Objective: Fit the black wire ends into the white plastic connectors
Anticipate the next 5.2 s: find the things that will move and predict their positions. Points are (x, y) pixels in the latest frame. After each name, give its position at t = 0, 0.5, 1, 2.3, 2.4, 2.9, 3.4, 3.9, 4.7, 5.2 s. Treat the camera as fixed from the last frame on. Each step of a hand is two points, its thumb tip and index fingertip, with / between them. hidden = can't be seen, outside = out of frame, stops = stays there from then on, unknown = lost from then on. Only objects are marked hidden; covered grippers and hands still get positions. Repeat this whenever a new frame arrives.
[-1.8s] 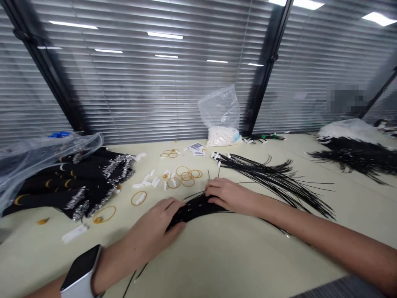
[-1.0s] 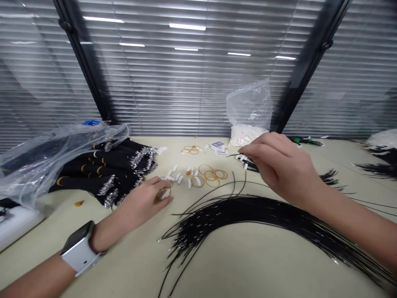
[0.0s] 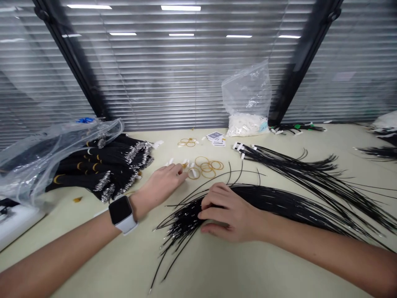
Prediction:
white plastic connector: (184, 166) (173, 195) (173, 199) (180, 209) (180, 210) (180, 211) (180, 212) (181, 214) (180, 216) (180, 218)
left hand: (180, 177)/(185, 181) (175, 188)/(177, 192) (176, 197)/(175, 197) (182, 206)/(185, 209) (183, 207)/(186, 210) (182, 208)/(185, 212) (183, 209)/(185, 214) (184, 210)/(186, 214) (180, 215)/(183, 216) (181, 216)/(186, 213)
right hand: (202, 229)/(201, 219) (187, 229)/(187, 227) (188, 206)/(188, 211) (192, 207)/(193, 211) (192, 208)/(193, 212) (192, 208)/(188, 206) (192, 206)/(188, 200) (193, 208)/(191, 201) (193, 209)/(191, 205) (193, 209)/(189, 205)

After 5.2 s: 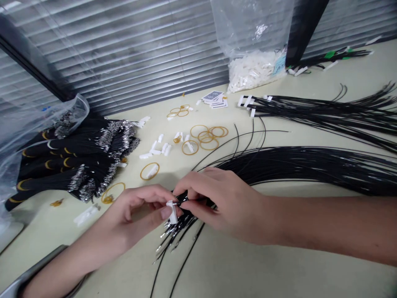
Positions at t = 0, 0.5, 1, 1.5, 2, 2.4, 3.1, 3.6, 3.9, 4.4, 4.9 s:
white plastic connector: (172, 212) (175, 212) (178, 217) (174, 206) (164, 195) (164, 194) (169, 204) (169, 204) (170, 205) (172, 207) (168, 198)
small set of black wires: (261, 160) (259, 160) (259, 161) (256, 160) (252, 158) (250, 157) (251, 159) (250, 160) (249, 160) (251, 160) (252, 158)
left hand: (172, 209)/(180, 204) (175, 210)/(185, 204) (180, 215)/(181, 221) (173, 201)/(179, 206) (166, 192)/(169, 190) (166, 190)/(170, 193) (171, 200)/(177, 201) (171, 202)/(177, 203) (170, 202)/(179, 198) (173, 205)/(182, 205) (171, 196)/(172, 201)
right hand: (186, 200)/(178, 197) (186, 199)/(174, 200) (191, 202)/(184, 216) (187, 196)/(177, 201) (192, 216)/(191, 222) (191, 192)/(184, 196) (187, 201)/(171, 193) (186, 202)/(170, 188) (187, 204)/(167, 190) (185, 210)/(164, 195) (186, 205)/(177, 204)

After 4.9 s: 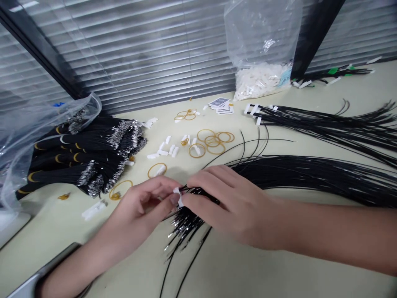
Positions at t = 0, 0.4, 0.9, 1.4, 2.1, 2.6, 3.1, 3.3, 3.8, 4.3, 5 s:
white plastic connector: (179, 197) (172, 191) (170, 188) (171, 189) (171, 191) (172, 192) (172, 192) (172, 192) (176, 196) (177, 196) (179, 197)
left hand: (182, 195)/(182, 200) (179, 187)/(178, 188) (176, 186)/(174, 185) (176, 187)/(176, 190) (176, 187)/(178, 188) (175, 189)/(178, 188) (175, 191)/(178, 189) (175, 190)/(180, 188) (182, 194)/(184, 192) (181, 194)/(182, 195) (182, 196)/(184, 195)
right hand: (198, 204)/(188, 203) (220, 220)/(208, 219) (198, 196)/(195, 205) (196, 195)/(197, 198) (198, 195)/(198, 201) (197, 197)/(197, 203) (197, 200)/(198, 205) (197, 199)/(198, 206) (196, 199)/(199, 205) (196, 199)/(187, 199) (197, 201)/(186, 198)

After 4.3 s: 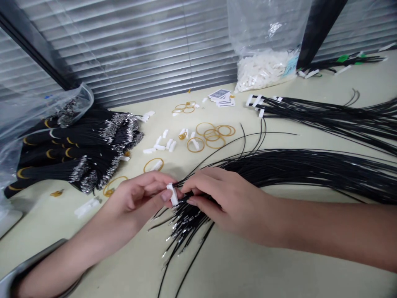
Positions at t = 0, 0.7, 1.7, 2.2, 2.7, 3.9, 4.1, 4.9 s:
white plastic connector: (172, 194) (175, 194) (178, 197) (168, 186) (167, 189) (170, 191) (174, 196) (168, 187)
small set of black wires: (263, 158) (265, 158) (270, 158) (267, 156) (269, 156) (267, 159) (268, 159) (272, 157)
left hand: (177, 191)/(178, 192) (178, 194)/(180, 192) (178, 194)/(180, 193) (173, 187)/(173, 184) (173, 186)/(172, 185) (174, 191)/(176, 189) (179, 195)/(180, 194) (174, 185)/(173, 180)
right hand: (193, 196)/(183, 196) (194, 199)/(182, 195) (198, 200)/(185, 203) (203, 198)/(204, 201) (195, 191)/(196, 196) (192, 193)/(197, 197) (193, 194)/(196, 198) (194, 218)/(189, 209)

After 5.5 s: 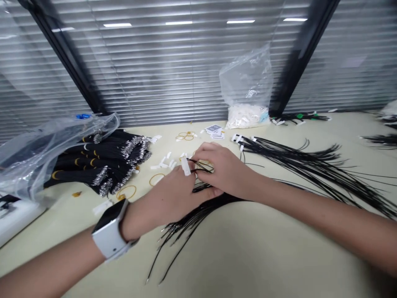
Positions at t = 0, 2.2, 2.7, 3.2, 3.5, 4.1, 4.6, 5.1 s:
white plastic connector: (185, 166) hidden hidden outside (198, 154) (175, 182) (170, 192) (167, 191)
small set of black wires: (264, 182) hidden hidden (377, 117) (291, 191) (253, 184) (242, 180) (232, 178)
left hand: (221, 190)/(211, 182) (240, 193)/(227, 171) (240, 194)/(225, 171) (247, 197)/(227, 167) (242, 198)/(226, 189) (181, 184)/(179, 193) (176, 195)/(177, 199) (173, 195)/(173, 199)

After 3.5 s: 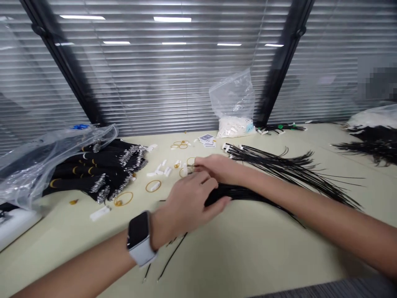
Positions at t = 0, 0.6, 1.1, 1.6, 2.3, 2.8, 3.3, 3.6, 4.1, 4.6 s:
white plastic connector: (191, 161) (171, 187) (166, 196) (163, 196) (163, 195) (166, 201) stops
small set of black wires: (267, 190) (237, 186) (229, 183) (220, 181) (214, 183) (217, 183) stops
left hand: (226, 197)/(215, 191) (176, 188)/(174, 197) (171, 198)/(172, 203) (168, 199)/(169, 203) (168, 200)/(168, 203) (171, 203)/(171, 210) (174, 204)/(172, 216) (174, 205)/(175, 210) (175, 207)/(175, 212) (173, 205)/(177, 208)
right hand: (197, 172)/(199, 172) (181, 207)/(186, 209) (181, 209)/(183, 214) (187, 194)/(187, 198) (192, 193)/(192, 197) (189, 193)/(189, 198) (186, 197)/(187, 201) (184, 198)/(185, 204) stops

